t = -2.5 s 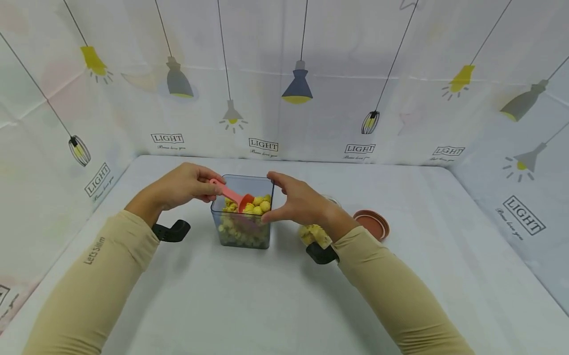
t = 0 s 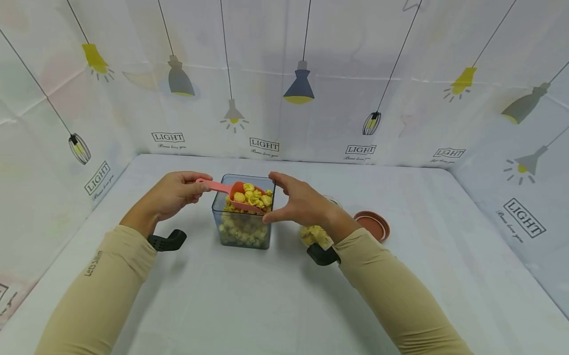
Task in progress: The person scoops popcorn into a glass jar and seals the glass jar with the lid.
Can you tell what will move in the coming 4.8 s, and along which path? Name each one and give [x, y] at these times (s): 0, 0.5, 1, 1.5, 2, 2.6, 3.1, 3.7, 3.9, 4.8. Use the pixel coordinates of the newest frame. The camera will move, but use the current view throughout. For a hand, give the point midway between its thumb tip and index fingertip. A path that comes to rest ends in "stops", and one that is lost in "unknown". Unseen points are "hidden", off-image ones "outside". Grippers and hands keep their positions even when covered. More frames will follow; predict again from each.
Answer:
pink plastic scoop: [238, 194] [240, 196] [237, 193] [233, 191] [237, 193] [234, 192] [238, 194] [232, 192] [236, 196] [227, 190]
left hand: [220, 183] [223, 183] [219, 182] [213, 182] [218, 184] [216, 184] [219, 185] [214, 184] [218, 187] [208, 182]

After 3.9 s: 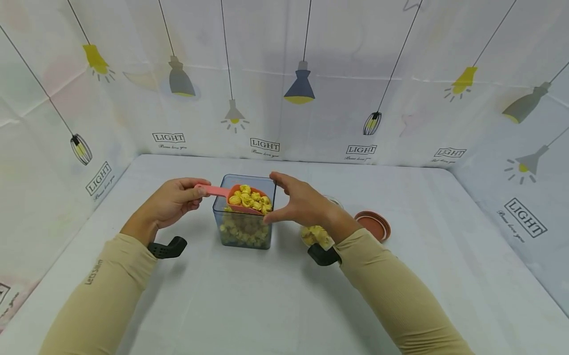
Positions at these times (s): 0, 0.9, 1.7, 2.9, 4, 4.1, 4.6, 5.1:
pink plastic scoop: [236, 196] [228, 190] [233, 180] [267, 176] [298, 184] [299, 185] [303, 190] [306, 193]
left hand: [219, 187] [209, 183] [212, 174] [242, 168] [274, 171] [276, 172] [283, 175] [290, 176]

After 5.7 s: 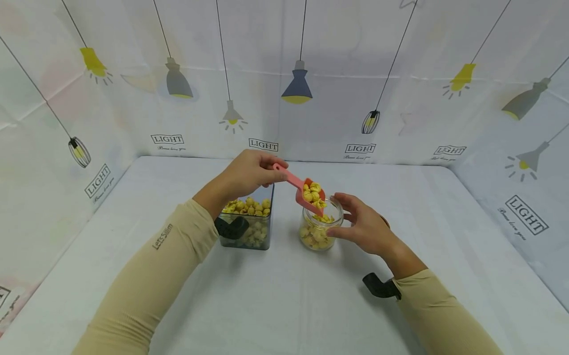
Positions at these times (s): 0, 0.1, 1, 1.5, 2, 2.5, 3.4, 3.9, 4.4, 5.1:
pink plastic scoop: [304, 192] [304, 192] [307, 193] [301, 188] [289, 186] [273, 184] [231, 178] [223, 177] stops
left hand: [295, 173] [295, 173] [301, 172] [292, 166] [274, 167] [251, 167] [210, 161] [211, 155] [218, 156] [232, 156]

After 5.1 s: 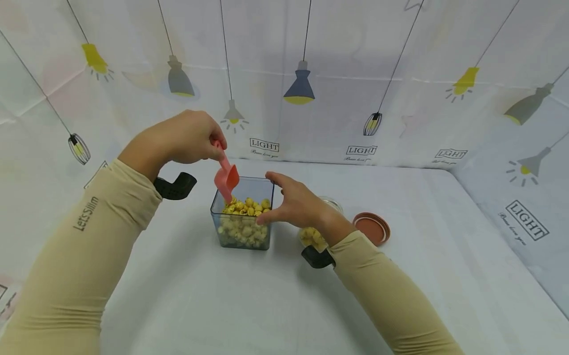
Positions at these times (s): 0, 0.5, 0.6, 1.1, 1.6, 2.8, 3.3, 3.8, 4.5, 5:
pink plastic scoop: [226, 177] [232, 186] [233, 188] [233, 189] [231, 188] [237, 196] [241, 202] stops
left hand: [234, 157] [238, 166] [240, 167] [239, 172] [234, 169] [236, 179] [238, 186] [237, 184] [237, 183] [230, 183]

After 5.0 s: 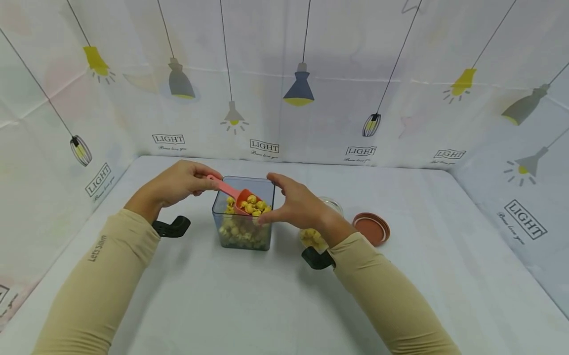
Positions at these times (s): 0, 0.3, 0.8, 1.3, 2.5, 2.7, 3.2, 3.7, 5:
pink plastic scoop: [242, 199] [246, 203] [241, 201] [238, 199] [237, 197] [236, 196] [231, 193] [231, 188] [274, 179]
left hand: [231, 183] [237, 186] [227, 187] [221, 187] [218, 184] [216, 183] [212, 182] [212, 178] [249, 167]

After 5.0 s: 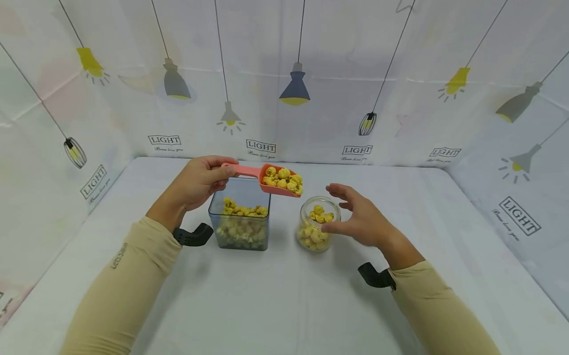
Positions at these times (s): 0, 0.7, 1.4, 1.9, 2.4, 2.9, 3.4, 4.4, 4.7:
pink plastic scoop: [270, 178] [291, 189] [298, 195] [299, 194] [295, 188] [292, 186] [282, 183] [248, 183] [239, 183]
left hand: [245, 167] [270, 174] [283, 176] [287, 173] [281, 167] [272, 168] [258, 170] [222, 172] [214, 173]

